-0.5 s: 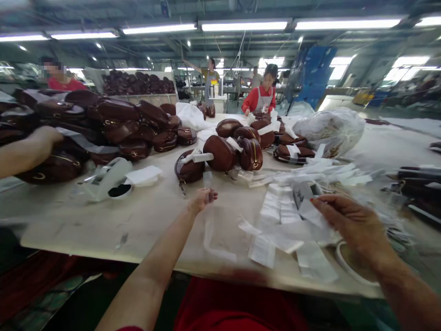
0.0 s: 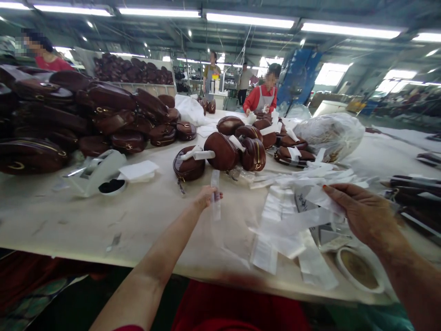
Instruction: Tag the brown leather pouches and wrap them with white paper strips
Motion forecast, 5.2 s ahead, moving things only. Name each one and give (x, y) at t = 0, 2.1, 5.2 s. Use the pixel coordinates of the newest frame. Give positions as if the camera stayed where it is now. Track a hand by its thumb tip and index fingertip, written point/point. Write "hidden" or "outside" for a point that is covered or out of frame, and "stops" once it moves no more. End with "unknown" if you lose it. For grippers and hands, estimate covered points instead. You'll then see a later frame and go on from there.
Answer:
brown leather pouch with gold zipper: (253, 154) (275, 145) (225, 211)
left hand: (219, 184)/(220, 187) (223, 220)/(226, 205) (271, 227)/(270, 210)
right hand: (323, 186)/(324, 190) (293, 147)/(291, 148) (374, 188)/(363, 192)

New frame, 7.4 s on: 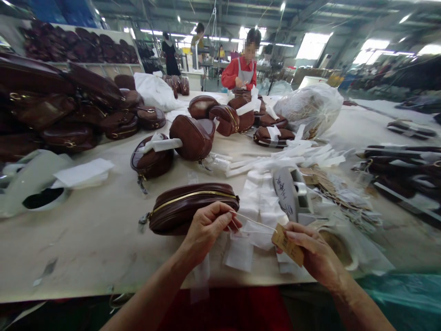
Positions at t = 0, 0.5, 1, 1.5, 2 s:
brown cardboard hang tag with string: (288, 245) (261, 262) (233, 274) hidden hidden
left hand: (234, 214)/(236, 218) (241, 212)/(241, 216) (228, 274)/(242, 274) (244, 263)/(242, 260) (239, 251)/(248, 253)
right hand: (287, 234)/(283, 241) (264, 261)/(258, 263) (264, 283)/(250, 275) (264, 289)/(246, 277) (259, 285)/(243, 276)

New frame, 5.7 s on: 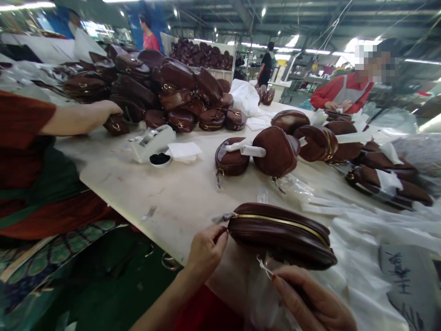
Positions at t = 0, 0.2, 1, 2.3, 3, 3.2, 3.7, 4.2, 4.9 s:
brown cardboard hang tag with string: hidden hidden (254, 247) (241, 239) (232, 240) (233, 239) (229, 241) hidden hidden
left hand: (226, 234)/(232, 233) (222, 225)/(229, 210) (228, 231)/(227, 230) (217, 223)/(220, 226) (221, 238)/(225, 229) (223, 232)/(225, 232) (203, 228)/(205, 233) (193, 226)/(194, 229) (212, 228)/(216, 224)

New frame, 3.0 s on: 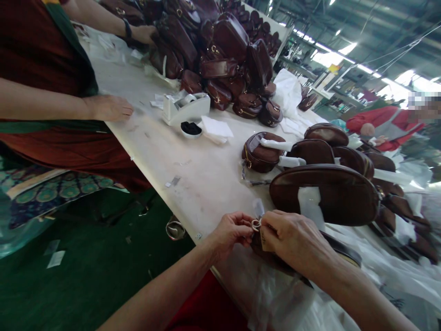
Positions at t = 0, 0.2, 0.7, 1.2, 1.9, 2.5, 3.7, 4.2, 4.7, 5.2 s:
brown cardboard hang tag with string: (267, 240) (267, 239) (267, 241) hidden hidden hidden hidden hidden (244, 230) (246, 235)
left hand: (256, 234)/(256, 225) (262, 230)/(255, 228) (240, 218)/(235, 222) (232, 214)/(226, 215) (250, 222)/(247, 216) (254, 227)/(247, 229) unknown
right hand: (266, 227)/(267, 237) (266, 226)/(266, 236) (264, 227)/(258, 230) (251, 222)/(247, 228) (252, 222)/(247, 229) (248, 230)/(248, 226) unknown

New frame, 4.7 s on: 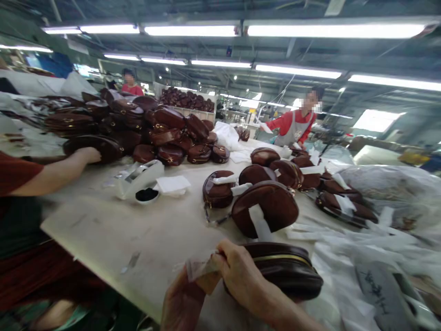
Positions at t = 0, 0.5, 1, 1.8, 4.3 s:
brown cardboard hang tag with string: (209, 280) (212, 285) (213, 288) (209, 266) hidden
left hand: (194, 262)/(196, 258) (199, 270)/(195, 258) (197, 266)/(193, 257) (193, 260)/(192, 265) (255, 278)/(244, 237)
right hand: (217, 255)/(216, 263) (212, 268)/(209, 275) (214, 275)/(216, 291) (218, 260)/(219, 273) outside

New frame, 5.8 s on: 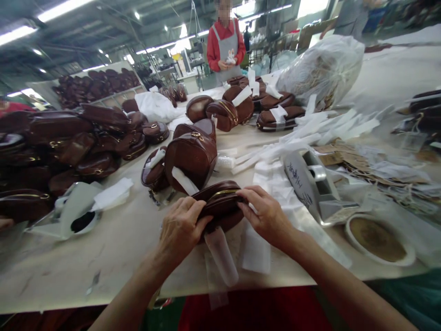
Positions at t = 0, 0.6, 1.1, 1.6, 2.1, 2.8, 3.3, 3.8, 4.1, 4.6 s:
brown leather pouch with gold zipper: (218, 206) (205, 217) (205, 217) (206, 222) (205, 216) (186, 225) (198, 215) (198, 212) (192, 213) (180, 214)
brown leather pouch with wrapped tab: (190, 164) (191, 166) (174, 149) (147, 153) (131, 184) stops
long white paper strip: hidden hidden hidden hidden hidden hidden (245, 158) (233, 154) (160, 191) hidden
left hand: (210, 214)/(207, 208) (184, 166)/(173, 137) (166, 138)/(158, 137) (141, 151)/(139, 155) (210, 226)/(205, 213) (176, 226)/(182, 220) (184, 219)/(191, 217) (183, 213)/(189, 208) (185, 218)/(184, 208) (178, 215)/(178, 208)
right hand: (242, 203)/(234, 197) (208, 175)/(211, 161) (210, 175)/(215, 169) (209, 176)/(212, 188) (208, 176)/(210, 185) (187, 230)/(187, 204) (237, 173)/(232, 171) (242, 157)/(238, 156) (182, 189)/(177, 187) (179, 200)/(179, 203)

